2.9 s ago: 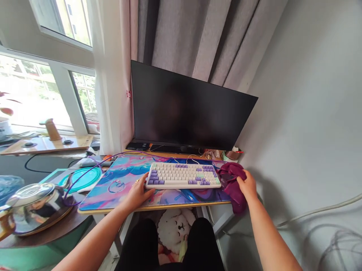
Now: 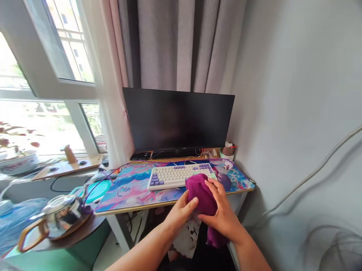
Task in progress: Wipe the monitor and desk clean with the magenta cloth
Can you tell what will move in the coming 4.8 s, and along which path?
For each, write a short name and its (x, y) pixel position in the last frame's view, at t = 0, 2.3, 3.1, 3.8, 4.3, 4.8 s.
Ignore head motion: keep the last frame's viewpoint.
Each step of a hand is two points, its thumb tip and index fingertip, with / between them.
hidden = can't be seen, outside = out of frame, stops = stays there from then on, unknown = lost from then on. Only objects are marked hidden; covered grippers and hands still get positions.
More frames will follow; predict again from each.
magenta cloth: (202, 196) (124, 95) (127, 124) (137, 148) (157, 100) (161, 146)
left hand: (197, 199)/(199, 191) (138, 150)/(140, 151) (133, 155)/(142, 150) (130, 157)/(138, 150) (131, 151)/(136, 153) (134, 152)/(135, 151)
right hand: (201, 212)/(205, 181) (134, 105)/(117, 91) (133, 130)/(126, 129) (145, 149)/(137, 155) (164, 108)/(155, 104) (167, 147)/(160, 154)

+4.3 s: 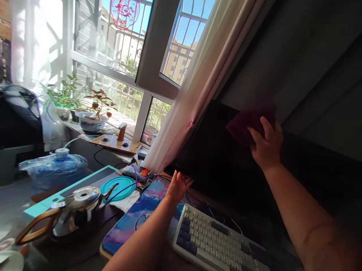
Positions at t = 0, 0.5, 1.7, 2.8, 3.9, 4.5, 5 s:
magenta cloth: (250, 126) (218, 184) (255, 197) (328, 161) (358, 172) (330, 220) (299, 233)
left hand: (179, 168)/(184, 173) (180, 169)/(184, 170) (187, 170)/(185, 172) (189, 170)/(185, 174) stops
right hand: (252, 140)/(244, 130) (226, 191)/(212, 195) (262, 206)/(250, 201) (312, 179)/(322, 161) (334, 183)/(356, 167) (318, 214)/(341, 211) (285, 237)/(301, 224)

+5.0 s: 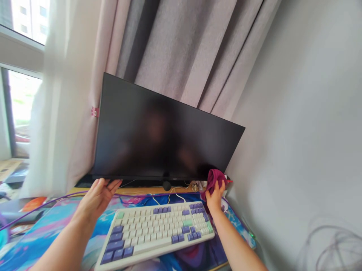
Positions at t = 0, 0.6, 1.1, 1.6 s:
magenta cloth: (214, 182) (179, 179) (126, 179) (101, 147)
left hand: (109, 175)/(103, 183) (106, 178)/(104, 179) (78, 186)/(99, 179) (94, 180)/(100, 180)
right hand: (208, 190)/(215, 176) (187, 185)/(176, 177) (127, 186)/(110, 193) (90, 158)/(68, 157)

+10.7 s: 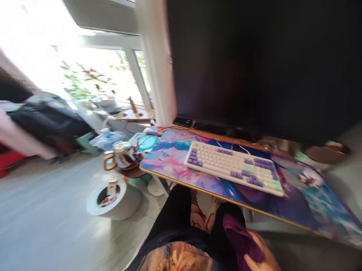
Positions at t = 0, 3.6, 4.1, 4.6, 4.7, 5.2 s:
magenta cloth: (240, 239) hidden hidden (86, 157) (93, 149) (118, 159)
steel kettle with wooden handle: (124, 156) hidden (142, 140) stops

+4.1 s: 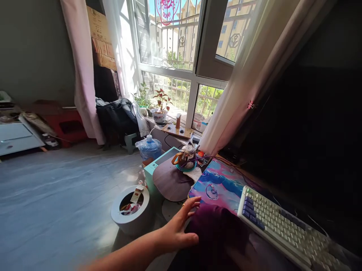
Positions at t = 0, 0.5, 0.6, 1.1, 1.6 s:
magenta cloth: hidden (149, 164) (151, 157) (164, 171) (181, 190)
left hand: (196, 253)/(204, 201) (149, 172)/(149, 164) (156, 166)/(159, 159) (167, 181)/(174, 179) (180, 211)/(188, 206)

